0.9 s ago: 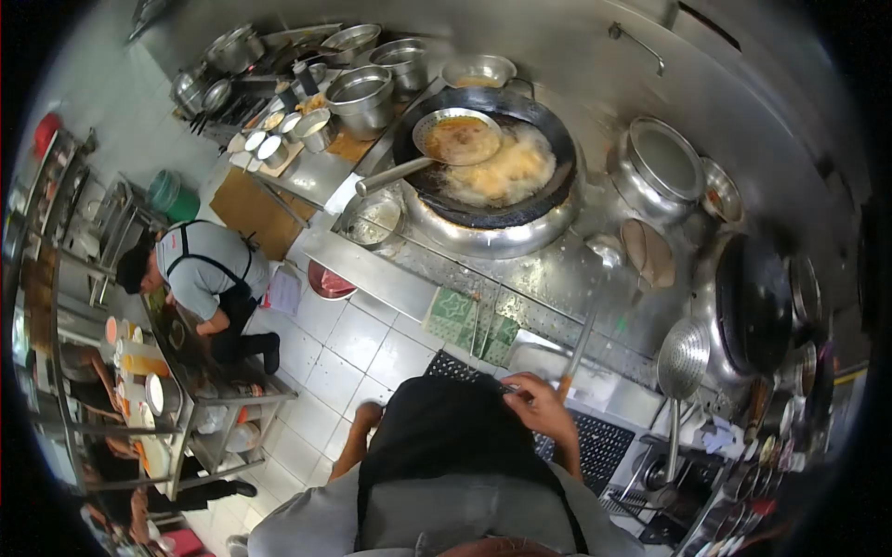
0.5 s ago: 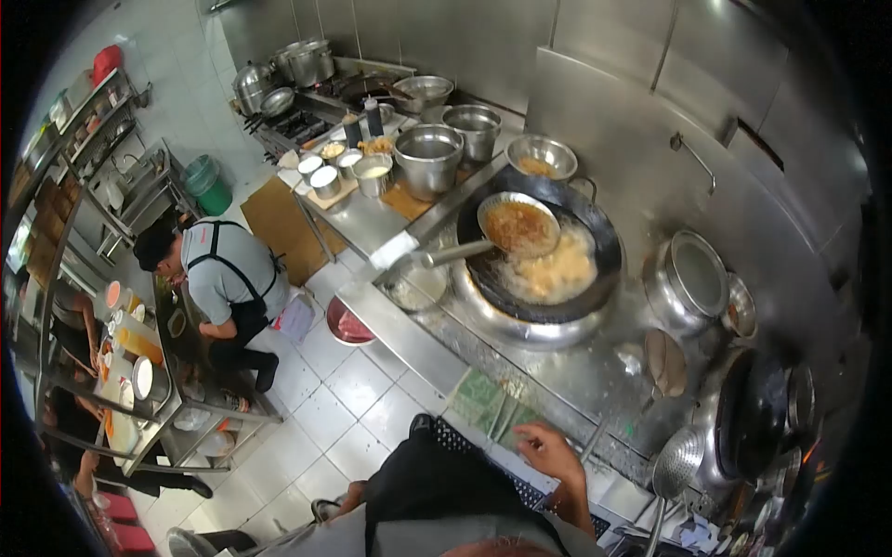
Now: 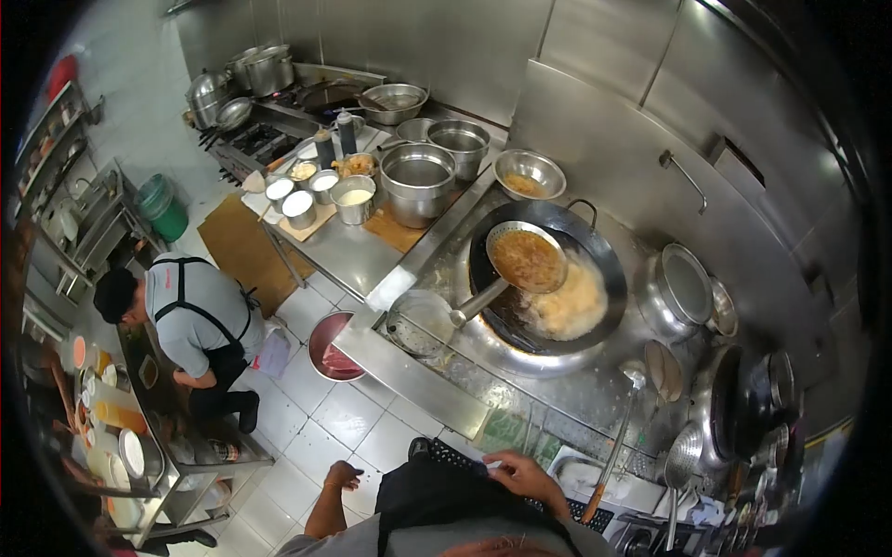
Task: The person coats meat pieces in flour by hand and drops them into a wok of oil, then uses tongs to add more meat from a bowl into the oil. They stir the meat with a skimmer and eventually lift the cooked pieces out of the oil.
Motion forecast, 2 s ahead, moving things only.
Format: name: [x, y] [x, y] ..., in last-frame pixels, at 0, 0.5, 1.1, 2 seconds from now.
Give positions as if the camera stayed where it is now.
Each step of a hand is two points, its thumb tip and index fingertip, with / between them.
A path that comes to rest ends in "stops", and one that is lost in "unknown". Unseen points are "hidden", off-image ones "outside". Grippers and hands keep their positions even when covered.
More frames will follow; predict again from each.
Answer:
left hand: [363, 474]/[359, 478] [382, 455]/[381, 463] [491, 308]/[477, 289] [459, 318]/[446, 305]
right hand: [492, 473]/[486, 459] [497, 466]/[493, 453] [522, 484]/[518, 473] [524, 491]/[518, 482]

